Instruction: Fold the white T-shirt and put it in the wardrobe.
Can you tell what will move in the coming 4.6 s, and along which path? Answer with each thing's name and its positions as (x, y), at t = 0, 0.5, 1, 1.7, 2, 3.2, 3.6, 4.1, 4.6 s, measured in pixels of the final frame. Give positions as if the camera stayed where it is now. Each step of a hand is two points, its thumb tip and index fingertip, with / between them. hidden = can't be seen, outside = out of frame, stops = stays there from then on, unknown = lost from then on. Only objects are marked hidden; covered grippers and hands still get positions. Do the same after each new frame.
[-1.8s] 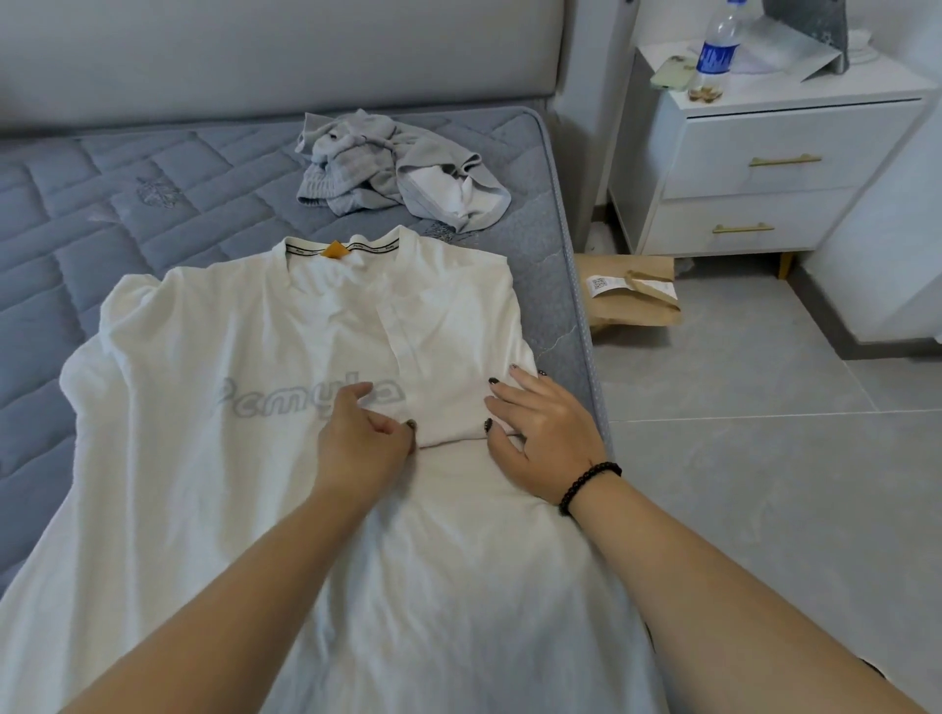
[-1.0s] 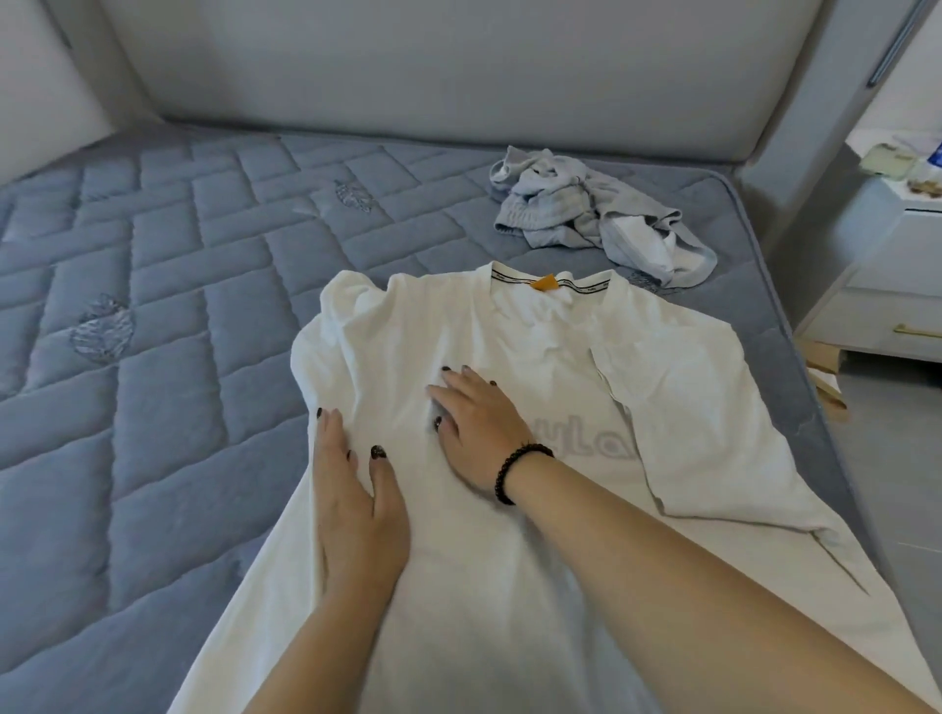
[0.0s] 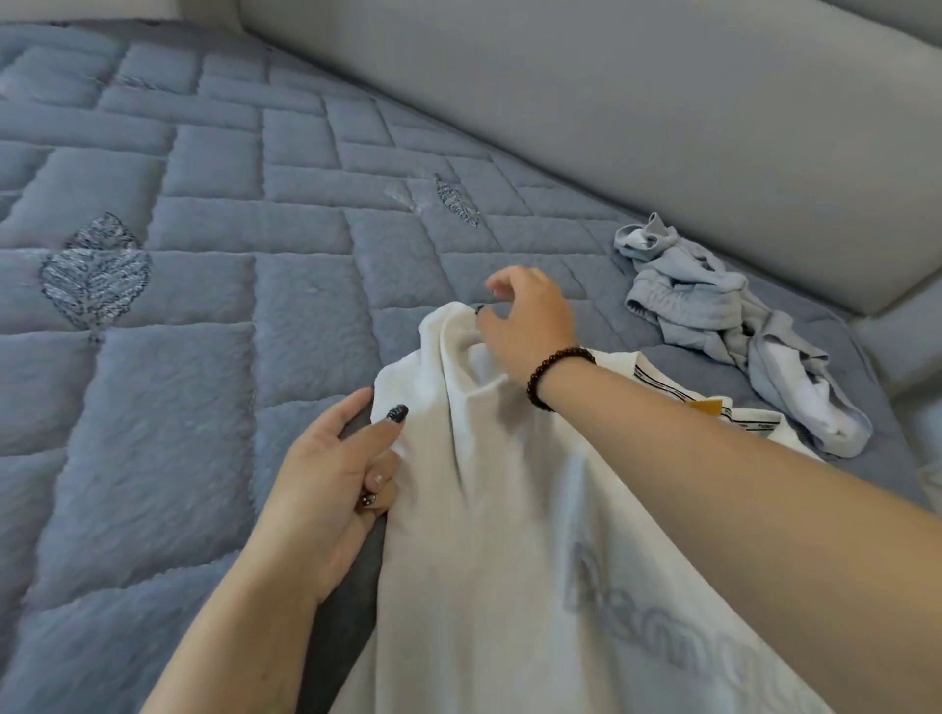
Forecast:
white T-shirt: (545, 559) (504, 487) (505, 500) (506, 522) (556, 516) (668, 605) (698, 618) (685, 626) (661, 596)
left hand: (399, 420)/(393, 382) (289, 364)/(273, 385) (235, 349)/(231, 437) (314, 423)/(272, 463) (452, 444)/(418, 347) (560, 566)/(551, 461) (574, 507)/(545, 467) (621, 384)/(612, 345) (599, 378)/(605, 345)
right hand: (481, 317)/(482, 299) (389, 259)/(352, 249) (352, 295)/(349, 298) (339, 300)/(348, 306) (516, 300)/(500, 269) (635, 498)/(643, 441) (635, 504)/(656, 447) (630, 500)/(644, 452) (771, 432)/(769, 431)

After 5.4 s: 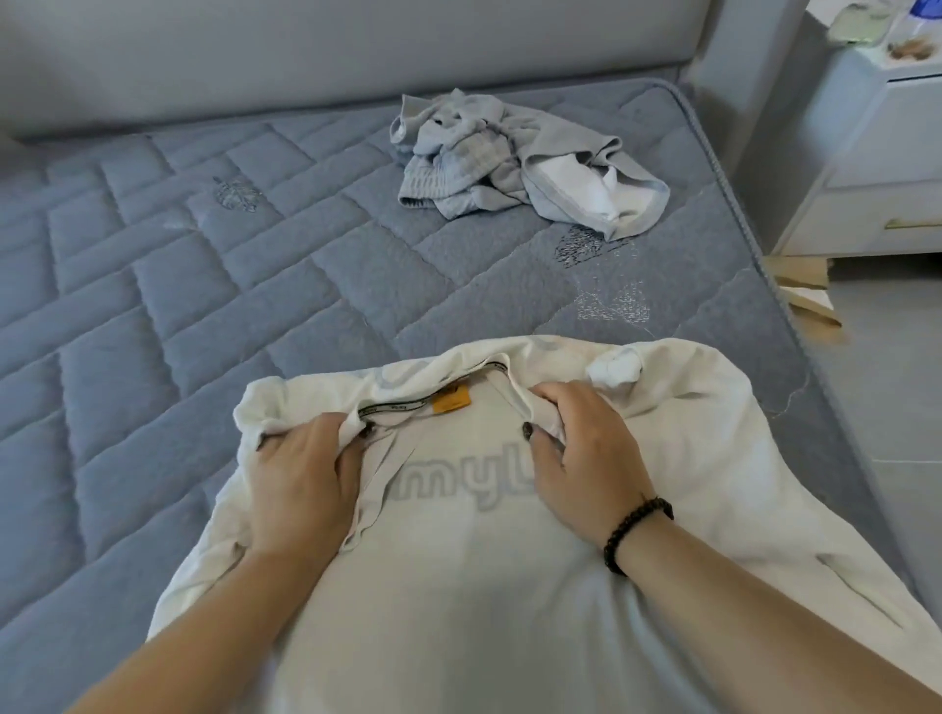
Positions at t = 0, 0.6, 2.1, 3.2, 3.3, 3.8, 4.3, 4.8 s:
white T-shirt: (493, 537) outside outside outside outside outside outside outside
left hand: (350, 431)/(345, 450) (315, 674)/(345, 634) outside outside outside outside outside outside
right hand: (539, 430)/(532, 394) (718, 645)/(687, 654) outside outside outside outside outside outside

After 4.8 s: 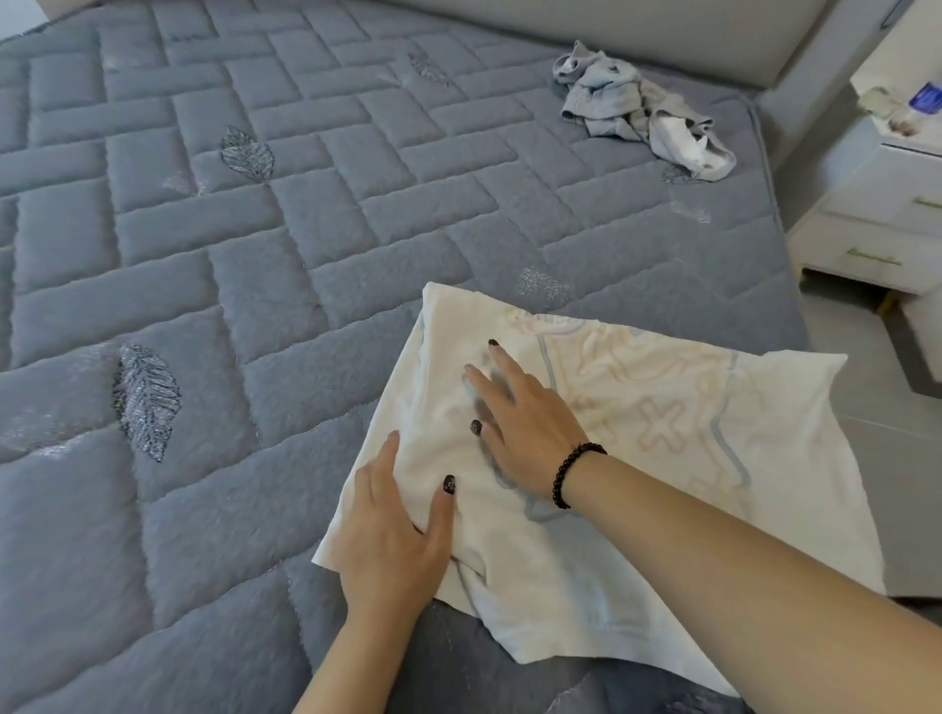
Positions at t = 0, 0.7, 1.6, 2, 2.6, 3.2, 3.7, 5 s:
white T-shirt: (618, 486) (625, 493) (690, 513) (699, 481) (794, 512) (641, 459) (576, 467) (622, 519)
left hand: (443, 480)/(392, 441) (733, 617)/(734, 580) (862, 474)/(828, 440) (837, 415)/(790, 372) (922, 338)/outside (600, 284)/(604, 293) (485, 340)/(481, 346) (521, 595)/(484, 588)
right hand: (481, 415)/(470, 363) (824, 575)/(857, 530) (860, 614)/(848, 591) (841, 582)/(874, 588) outside (663, 506)/(661, 490) (483, 592)/(450, 499) (755, 634)/(774, 617)

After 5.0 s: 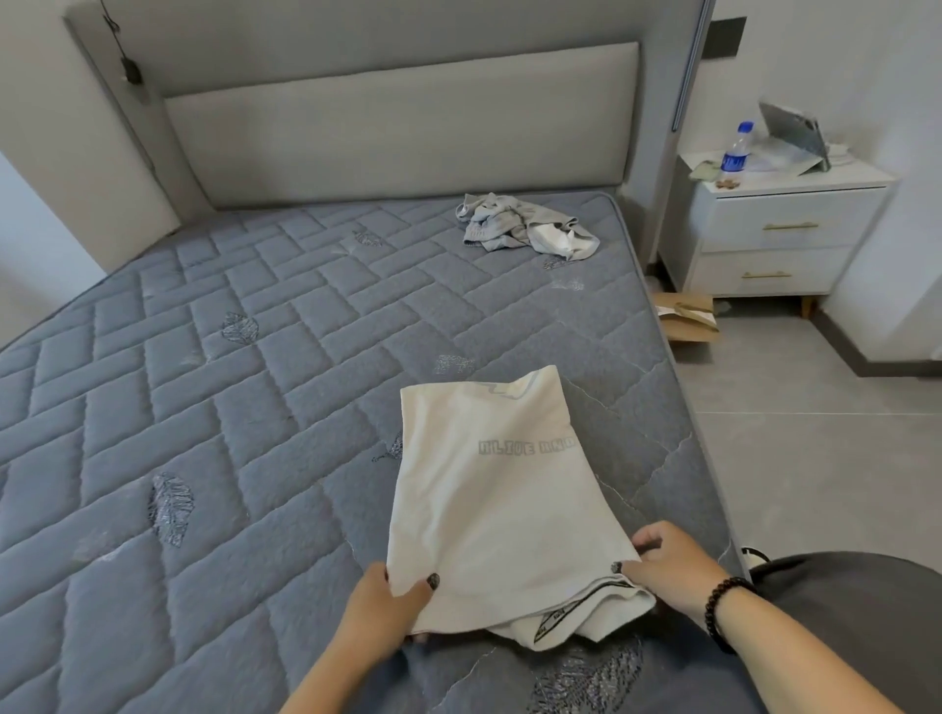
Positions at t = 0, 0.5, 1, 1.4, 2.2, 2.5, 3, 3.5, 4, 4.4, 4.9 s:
white T-shirt: (500, 508) (496, 430) (486, 415) (499, 431) (497, 443) (500, 444) (499, 444) (519, 455) (768, 419) outside outside
left hand: (433, 580)/(412, 586) (403, 430)/(413, 430) (418, 421)/(402, 433) (406, 447)/(411, 461) (427, 408)/(410, 400) (490, 458)/(491, 435) (496, 445)/(409, 439) (496, 439)/(458, 453) (702, 373)/(662, 383) outside/(938, 382) outside
right hand: (614, 572)/(626, 556) (608, 430)/(589, 436) (557, 419)/(578, 409) (583, 426)/(588, 443) (570, 404)/(566, 381) (519, 453)/(511, 431) (518, 442)/(573, 403) (560, 444)/(570, 437) (867, 407)/(887, 404) outside outside

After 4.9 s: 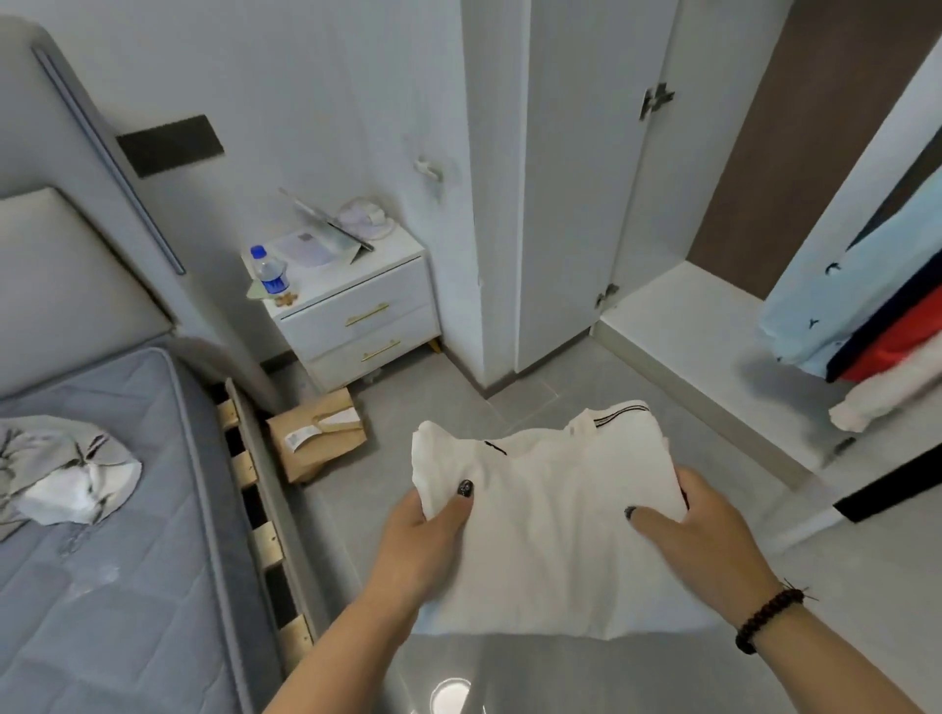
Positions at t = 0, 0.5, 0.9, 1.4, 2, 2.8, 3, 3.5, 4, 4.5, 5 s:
white T-shirt: (548, 530) (592, 49) outside outside outside outside outside outside outside stops
left hand: (461, 484)/(466, 484) outside/(475, 6) outside outside outside outside outside outside outside outside outside
right hand: (629, 507)/(640, 488) (768, 1)/outside outside outside outside outside outside outside outside outside outside

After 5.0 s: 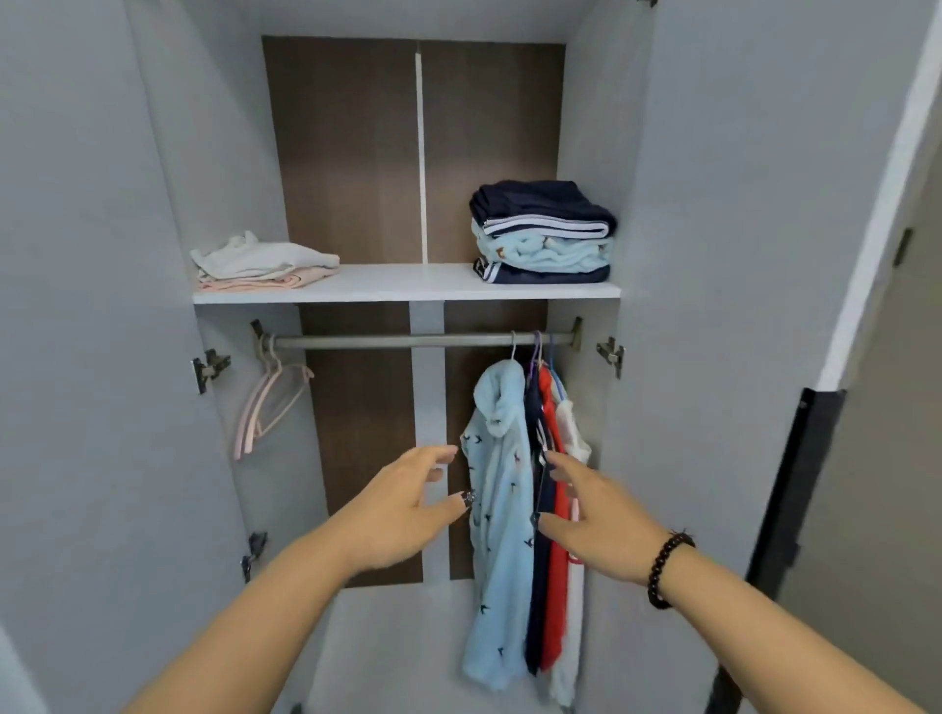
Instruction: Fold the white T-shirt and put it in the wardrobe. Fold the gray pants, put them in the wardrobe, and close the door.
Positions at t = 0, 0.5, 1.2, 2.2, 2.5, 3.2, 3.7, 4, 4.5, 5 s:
left hand: (469, 493)/(460, 443) outside/(867, 702) unknown
right hand: (531, 512)/(544, 443) outside unknown

